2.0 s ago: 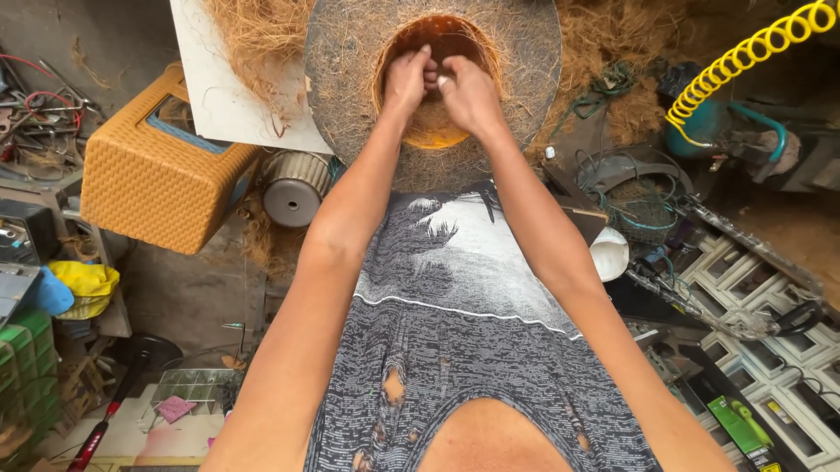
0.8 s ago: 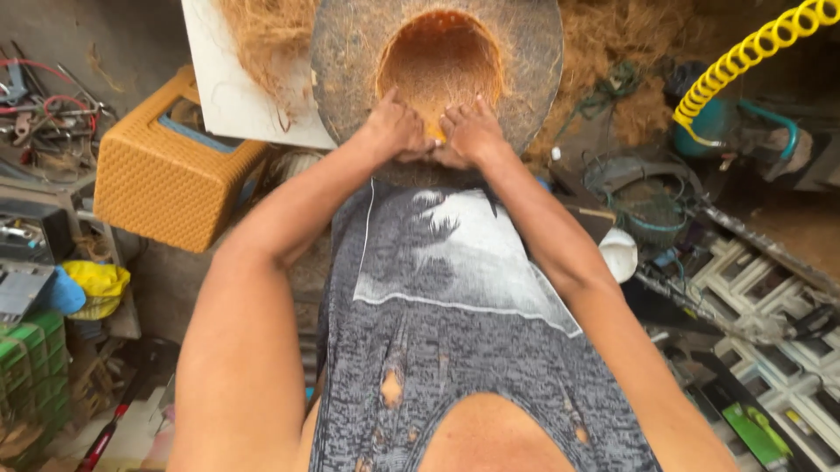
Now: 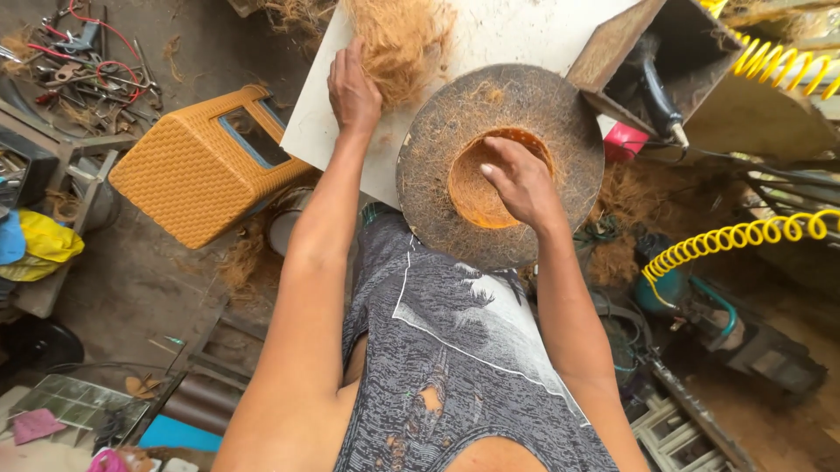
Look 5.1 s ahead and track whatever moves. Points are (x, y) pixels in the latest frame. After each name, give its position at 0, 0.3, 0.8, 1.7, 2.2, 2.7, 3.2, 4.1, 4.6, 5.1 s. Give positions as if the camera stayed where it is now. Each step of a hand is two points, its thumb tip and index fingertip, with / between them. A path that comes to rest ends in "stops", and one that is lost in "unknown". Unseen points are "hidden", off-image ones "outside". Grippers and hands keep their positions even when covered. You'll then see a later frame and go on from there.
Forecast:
large pile of coconut fiber: (398, 42) (410, 43) (407, 25) (411, 78) stops
small clump of coconut fiber: hidden hidden hidden (666, 91) (616, 126) (661, 195) (511, 180) (511, 188) stops
left hand: (356, 81)/(358, 38) (361, 79)/(379, 47) (450, 55)/outside (415, 33)/outside (527, 132)/(514, 135) (385, 80)/(372, 58) (523, 193)/(515, 179) (500, 180)/(495, 174) (496, 175)/(486, 164) (503, 171)/(494, 151)
right hand: (485, 162)/(487, 136) (448, 76)/(442, 40) (443, 20)/(431, 19) (713, 83)/(726, 68) (650, 142)/(661, 127) (674, 208)/(693, 192) (531, 189)/(538, 185) (515, 197)/(518, 198) (535, 182)/(537, 191) (535, 182)/(544, 181)

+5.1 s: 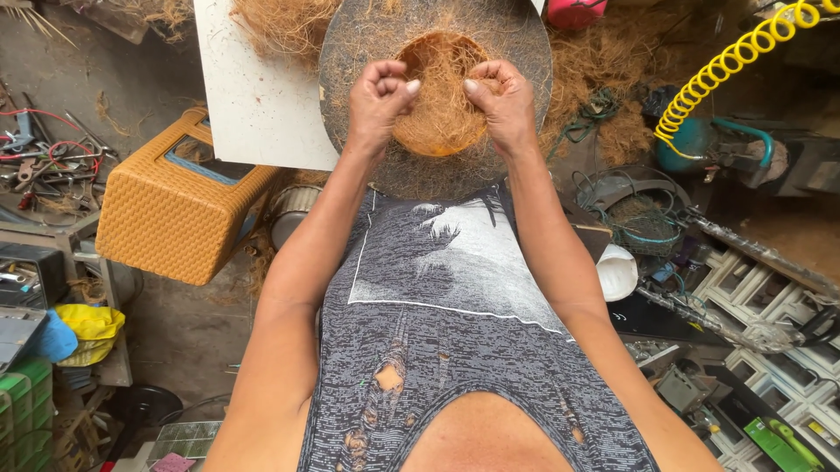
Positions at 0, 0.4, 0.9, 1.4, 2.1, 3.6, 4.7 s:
small clump of coconut fiber: (441, 105) (451, 108) (461, 123) (453, 162) (451, 84) (454, 71) (450, 72)
left hand: (422, 86)/(406, 67) (455, 93)/(450, 83) (466, 106)/(458, 83) (471, 152)/(474, 143) (437, 73)/(394, 82) (444, 101)/(405, 54) (431, 127)/(401, 52)
right hand: (463, 83)/(472, 78) (493, 68)/(492, 46) (472, 61)/(473, 64) (619, 27)/(617, 32) (468, 139)/(475, 114) (481, 82)/(488, 86) (439, 98)/(461, 61)

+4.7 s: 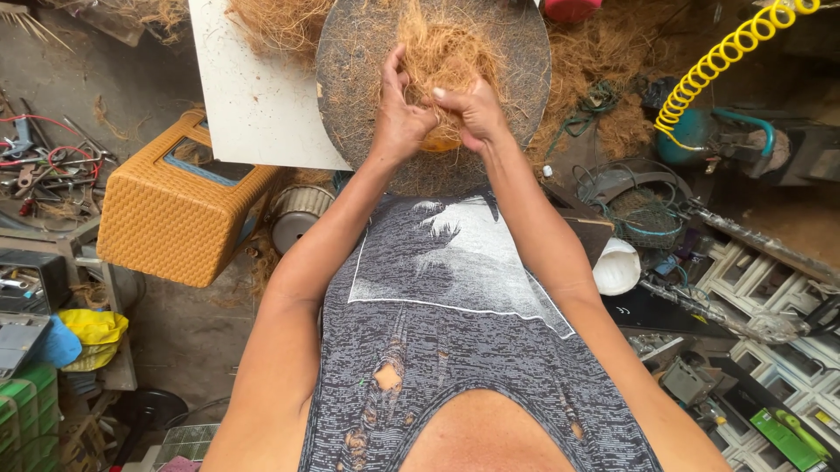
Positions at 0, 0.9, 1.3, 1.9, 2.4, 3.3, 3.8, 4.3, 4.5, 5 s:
small clump of coconut fiber: (446, 63) (528, 46) (560, 35) (451, 86) (439, 107) (430, 104) (427, 88) (429, 88) (426, 87) (429, 79)
left hand: (428, 120)/(396, 44) (352, 171)/(342, 124) (287, 127)/(276, 112) (428, 102)/(422, 86) (450, 113)/(439, 63) (399, 75)/(400, 83) (442, 102)/(394, 59) (430, 90)/(380, 67) (428, 90)/(374, 68) (422, 82)/(363, 44)
right hand: (436, 90)/(457, 53) (529, 47)/(559, 14) (562, 51)/(584, 14) (466, 100)/(498, 68) (446, 125)/(439, 123) (451, 83)/(452, 85) (461, 76)/(462, 80) (460, 94)/(465, 79) (456, 86)/(460, 66) (454, 96)/(461, 84)

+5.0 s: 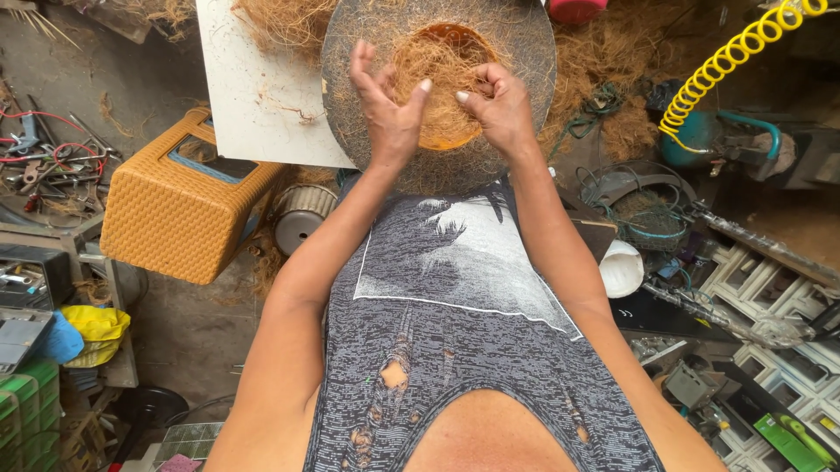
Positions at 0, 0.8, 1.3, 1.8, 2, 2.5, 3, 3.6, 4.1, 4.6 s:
small clump of coconut fiber: (433, 79) (447, 90) (436, 90) (440, 92) (440, 91) (441, 85) (461, 104) (456, 98) (440, 101) (444, 99)
left hand: (426, 82)/(368, 43) (439, 73)/(437, 75) (399, 43)/(407, 41) (395, 52)/(398, 52) (402, 63)/(405, 60) (389, 59)/(393, 58) (298, 23)/(304, 24) (447, 91)/(444, 89) (413, 75)/(414, 86) (284, 76)/(260, 54)
right hand: (459, 96)/(466, 84) (452, 97)/(452, 92) (460, 110)/(454, 104) (453, 82)/(454, 77) (431, 96)/(439, 75) (438, 95)/(446, 58) (458, 116)/(458, 110) (447, 101)/(445, 103) (457, 89)/(455, 87) (456, 96)/(451, 94)

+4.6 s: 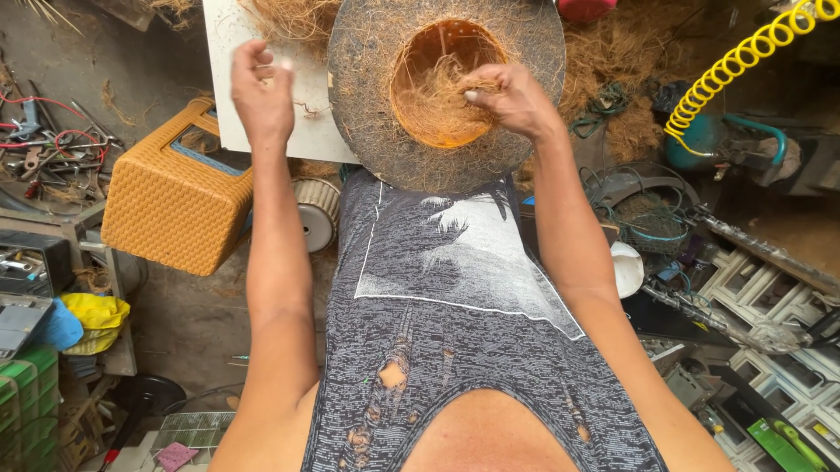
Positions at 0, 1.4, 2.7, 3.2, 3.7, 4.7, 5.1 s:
small clump of coconut fiber: (453, 97) (447, 92) (449, 82) (446, 80) (449, 78) (442, 57) (453, 42)
left hand: (292, 69)/(268, 46) (431, 84)/(417, 52) (441, 96)/(423, 51) (435, 96)/(411, 40) (438, 92)/(402, 40) (439, 113)/(455, 98) (446, 61)/(446, 51)
right hand: (465, 94)/(459, 93) (483, 82)/(484, 81) (460, 86)/(468, 80) (461, 83)/(473, 69) (466, 92)/(474, 70) (498, 56)/(475, 56) (479, 61)/(484, 49)

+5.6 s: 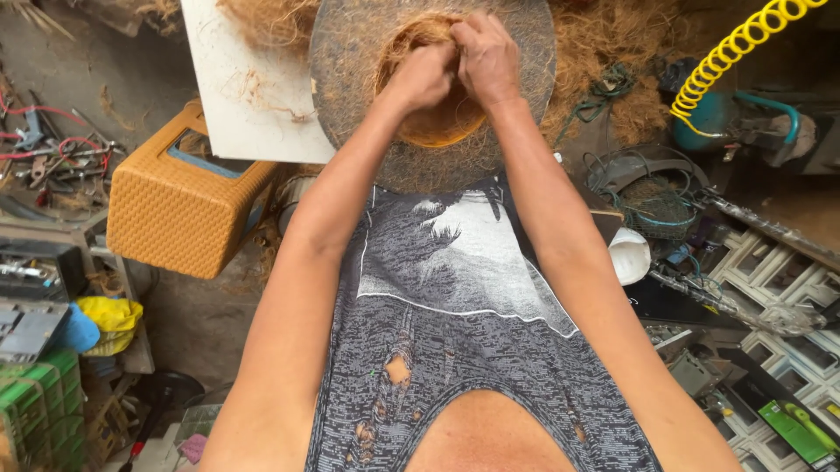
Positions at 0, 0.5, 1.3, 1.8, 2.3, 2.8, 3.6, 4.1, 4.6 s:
large pile of coconut fiber: (268, 21) (268, 21) (268, 21) (268, 21) (268, 21) (268, 21) (254, 11) (246, 5) outside
small clump of coconut fiber: (428, 35) (444, 32) (448, 31) (440, 42) (451, 40) (442, 39) (424, 48) stops
left hand: (439, 73)/(452, 69) (435, 32)/(435, 59) (417, 33)/(417, 28) (454, 68)/(448, 81) (433, 37)/(434, 62) (438, 50)/(442, 48) unknown
right hand: (464, 31)/(454, 36) (458, 66)/(458, 32) (479, 37)/(481, 42) (473, 75)/(462, 70) (441, 70)/(434, 63) (452, 63)/(451, 42) (428, 94)/(422, 75) (380, 61)/(373, 47) (300, 4)/(296, 1)

